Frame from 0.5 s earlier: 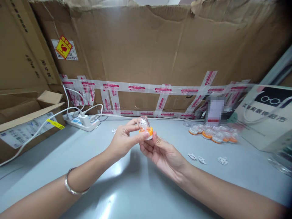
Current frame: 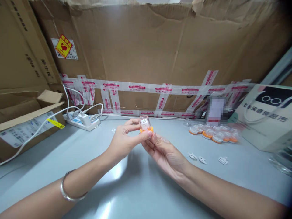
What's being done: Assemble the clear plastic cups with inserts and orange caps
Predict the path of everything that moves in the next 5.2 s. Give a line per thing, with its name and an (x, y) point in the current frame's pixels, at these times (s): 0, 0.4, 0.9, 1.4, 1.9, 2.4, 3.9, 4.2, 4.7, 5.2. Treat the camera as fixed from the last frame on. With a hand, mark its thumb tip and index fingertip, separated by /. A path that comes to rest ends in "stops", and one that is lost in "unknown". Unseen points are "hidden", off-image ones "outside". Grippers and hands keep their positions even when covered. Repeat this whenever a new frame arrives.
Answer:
clear plastic cup with orange cap: (146, 126) (147, 126) (146, 126) (156, 131) (206, 134) (206, 133) hidden hidden hidden hidden
small round white insert: (114, 130) (114, 130) (114, 130) (114, 130) (114, 130) hidden (157, 151) (153, 152) stops
left hand: (150, 132)/(152, 131) (150, 133)/(153, 132) (149, 134)/(150, 129) (152, 146)/(151, 133) (145, 140)/(147, 135) (108, 141)/(110, 141) (156, 151)/(156, 153) (152, 146)/(150, 145) unknown
right hand: (151, 134)/(148, 131) (152, 133)/(148, 131) (151, 129)/(146, 127) (152, 134)/(155, 130) (200, 137)/(205, 133) (199, 134)/(208, 129) (192, 136)/(192, 138) (186, 138)/(186, 140) unknown

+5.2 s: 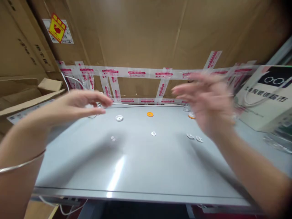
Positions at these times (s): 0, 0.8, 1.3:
left hand: (99, 112)/(107, 104) (104, 132)/(102, 132) (104, 131)/(102, 132)
right hand: (184, 100)/(178, 92) (161, 123)/(161, 124) (149, 115)/(149, 111)

